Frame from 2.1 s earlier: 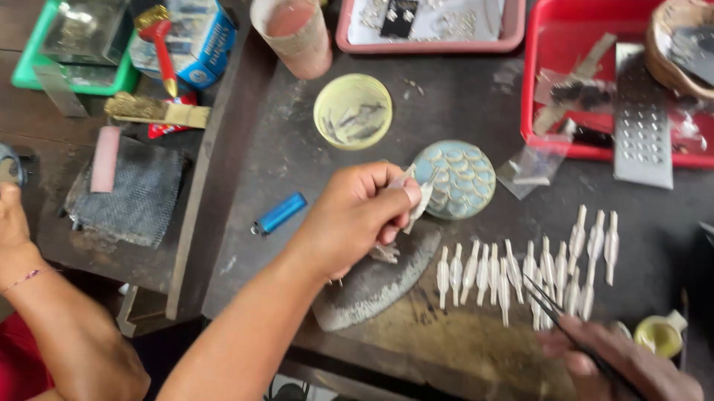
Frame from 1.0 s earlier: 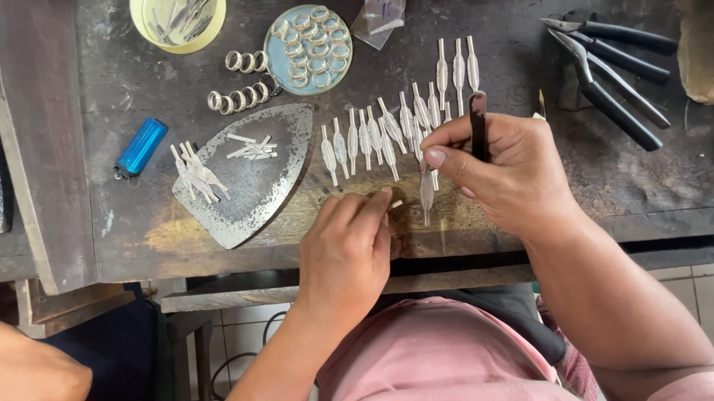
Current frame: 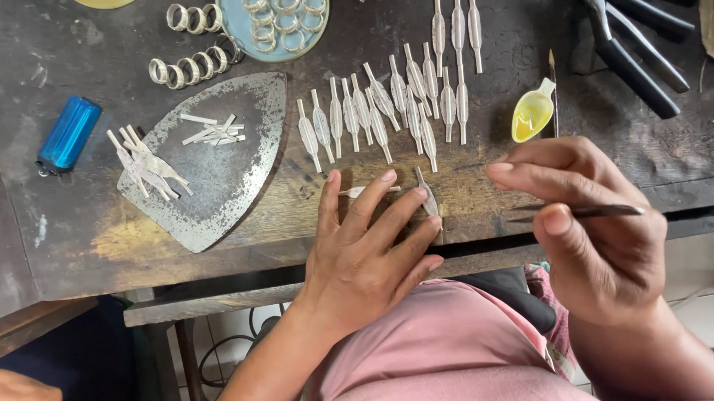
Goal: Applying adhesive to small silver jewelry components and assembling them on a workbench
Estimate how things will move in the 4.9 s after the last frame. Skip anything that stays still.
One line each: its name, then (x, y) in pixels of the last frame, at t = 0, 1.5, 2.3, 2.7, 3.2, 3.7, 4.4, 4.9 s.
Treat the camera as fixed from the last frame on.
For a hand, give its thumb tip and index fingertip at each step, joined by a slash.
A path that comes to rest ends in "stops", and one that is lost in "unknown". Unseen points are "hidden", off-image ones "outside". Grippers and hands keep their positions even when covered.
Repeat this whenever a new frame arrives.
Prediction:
black metal tweezers: (580, 212) (284, 118) (249, 97) (342, 92) (506, 261) (526, 244) (541, 213) (518, 252)
small narrow silver strip: hidden hidden (183, 131) (247, 145) (447, 182) (452, 180) (445, 180) (438, 189)
left hand: (443, 256)/(433, 227) (322, 233)/(321, 243) (320, 233)/(319, 237) (325, 233)/(322, 242) (425, 244)/(411, 229) (440, 243)/(426, 212) (434, 239)/(417, 216) (433, 238)/(418, 210)
right hand: (546, 212)/(502, 172) (258, 136)/(247, 121) (220, 116)/(223, 113) (308, 113)/(314, 122) (487, 238)/(491, 229) (495, 219)/(501, 215) (503, 204)/(505, 197) (491, 222)/(492, 221)

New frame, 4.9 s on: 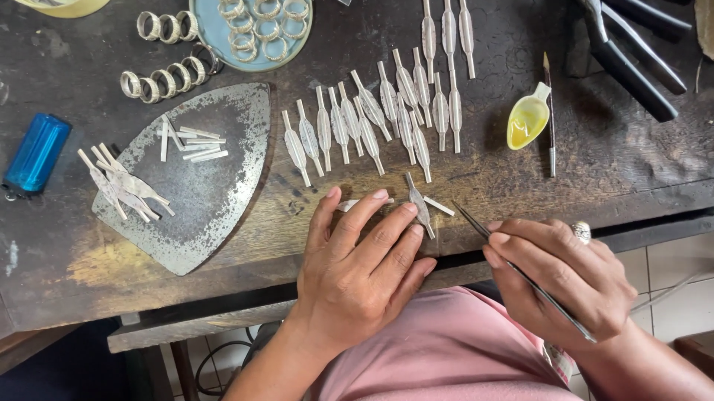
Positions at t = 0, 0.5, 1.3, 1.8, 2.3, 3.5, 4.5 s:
black metal tweezers: (524, 273) (534, 258) (536, 228) (548, 256) (545, 250) (509, 268) (521, 252)
small narrow silver strip: (438, 206) (441, 204) (430, 207) (431, 215) (435, 206) (423, 205) (432, 219)
left hand: (435, 258)/(418, 229) (435, 257)/(416, 230) (445, 260)/(433, 224) (443, 265)/(421, 233) (443, 261)/(424, 228) (427, 262)/(406, 245) (437, 262)/(416, 233)
right hand: (495, 240)/(497, 240) (493, 234)/(497, 228) (498, 219)/(499, 218) (504, 229)/(509, 228) (502, 230)/(507, 227) (472, 237)/(478, 236) (481, 234)/(484, 229)

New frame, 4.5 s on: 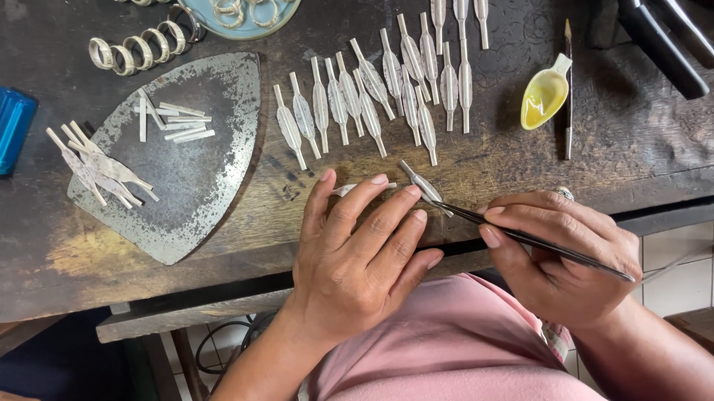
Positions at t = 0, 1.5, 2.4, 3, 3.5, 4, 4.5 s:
black metal tweezers: (533, 241) (539, 238) (542, 240) (540, 241) (544, 233) (519, 244) (541, 239)
small narrow silver strip: (437, 205) hidden hidden hidden hidden hidden (446, 186)
left hand: (443, 251)/(419, 220) (446, 246)/(408, 237) (446, 245)/(407, 239) (447, 245)/(408, 236) (445, 247)/(408, 241) (445, 252)/(402, 256) (449, 254)/(427, 222)
right hand: (490, 221)/(493, 216) (492, 218)/(498, 217) (490, 225)/(497, 221) (490, 224)/(496, 219) (498, 216)/(502, 212) (482, 218)/(484, 216) (506, 214)/(510, 212)

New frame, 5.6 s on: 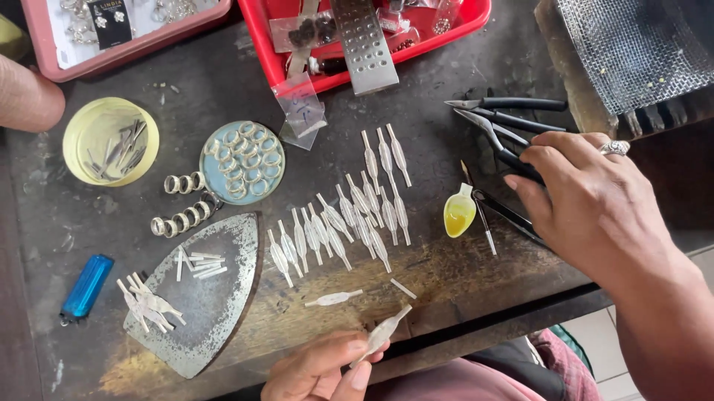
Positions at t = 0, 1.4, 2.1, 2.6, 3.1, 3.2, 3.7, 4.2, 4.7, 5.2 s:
leaf-shaped silver ring blank: (382, 333) (417, 379) (382, 338) (382, 381) (381, 389) (380, 391) (392, 371) (387, 359) (388, 355) (390, 347)
bent-nose pliers with one black grip: (515, 151) (442, 357) (445, 374) (445, 382) (446, 383) (446, 383) (445, 381) (444, 374) (444, 372) (446, 357)
left hand: (365, 360)/(363, 342) (409, 384)/(413, 393) (368, 363)/(384, 369) (381, 374)/(393, 386) (386, 372)/(399, 390) (385, 376)/(398, 394) (387, 377)/(397, 395) (388, 377)/(400, 364) (393, 371)/(400, 363) (394, 366)/(400, 362)
right hand: (515, 179)/(529, 158) (426, 378)/(446, 363) (425, 370)/(453, 362) (424, 371)/(454, 363) (424, 370)/(451, 362) (424, 370)/(453, 363) (425, 367)/(448, 362) (425, 364)/(468, 369) (427, 361)/(473, 367) (433, 365)/(476, 364)

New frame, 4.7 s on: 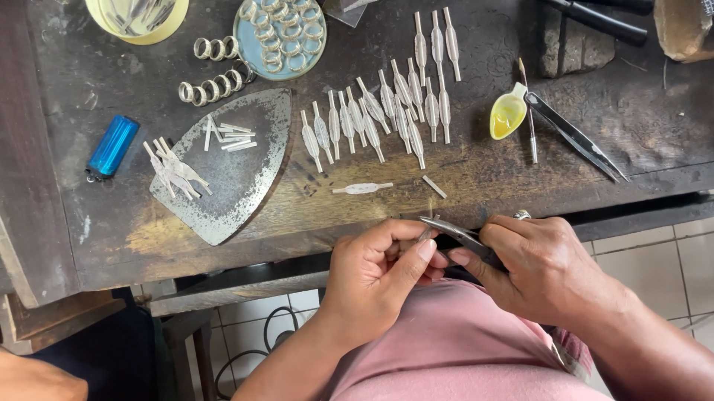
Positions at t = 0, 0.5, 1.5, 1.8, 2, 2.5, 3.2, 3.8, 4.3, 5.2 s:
leaf-shaped silver ring blank: (423, 237) (424, 231) (427, 222) (421, 213) (414, 197) (408, 184) stops
bent-nose pliers with one black grip: (483, 251) (483, 242) (486, 222) (475, 209) (464, 192) (520, 193) (635, 138) (644, 117) stops
thin brown paintbrush: (529, 111) (529, 111) (529, 111) (529, 111) (529, 111) (529, 111) (529, 111) (529, 111) (528, 102) (486, 224)
left hand: (430, 247)/(435, 244) (429, 244)/(434, 245) (426, 247)/(434, 239) (403, 241)/(403, 224) (400, 241)/(393, 224) (428, 250)/(413, 212) (419, 233)/(408, 210) (424, 237)/(410, 212) (421, 237)/(410, 213) (447, 208)/(449, 201)
right hand: (457, 252)/(504, 261) (462, 257)/(505, 260) (467, 236)/(511, 235) (465, 224)/(513, 226) (455, 207)/(506, 206) (505, 204)/(567, 223) (634, 156)/(642, 145) (619, 152)/(619, 135) (559, 149)/(553, 126) (487, 245)/(478, 201)

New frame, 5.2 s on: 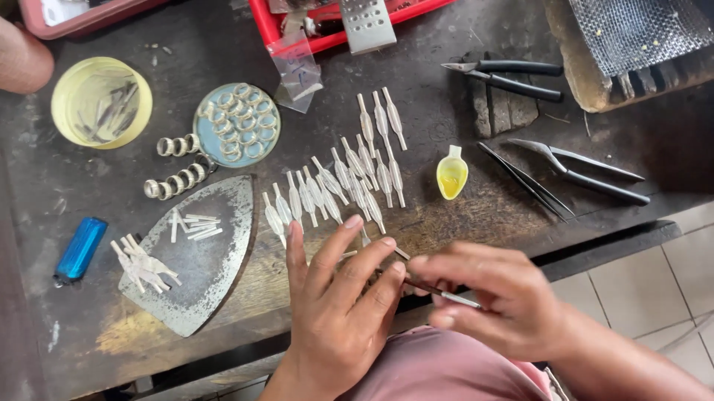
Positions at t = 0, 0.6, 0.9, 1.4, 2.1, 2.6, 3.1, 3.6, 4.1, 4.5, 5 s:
thin brown paintbrush: (435, 291) (531, 178) (520, 175) (519, 175) (463, 225) (425, 226) (423, 229) (424, 233) (428, 234) (518, 175) (515, 175)
left hand: (394, 282)/(398, 272) (391, 291)/(379, 277) (392, 288)/(380, 274) (392, 287)/(380, 274) (377, 292)/(363, 283) (380, 300)/(363, 295) (377, 302)/(362, 297) (381, 312)/(362, 307) (380, 307)/(365, 301) (389, 298)/(375, 290) (390, 299)/(380, 288)
right hand: (436, 314)/(422, 272) (517, 173)/(514, 171) (507, 166)/(505, 167) (506, 167)/(502, 165) (448, 226)/(447, 216) (406, 232)/(404, 223) (404, 233)/(403, 226) (402, 237)/(404, 230) (407, 240)/(408, 230) (518, 171)/(510, 172) (512, 165)/(508, 166)

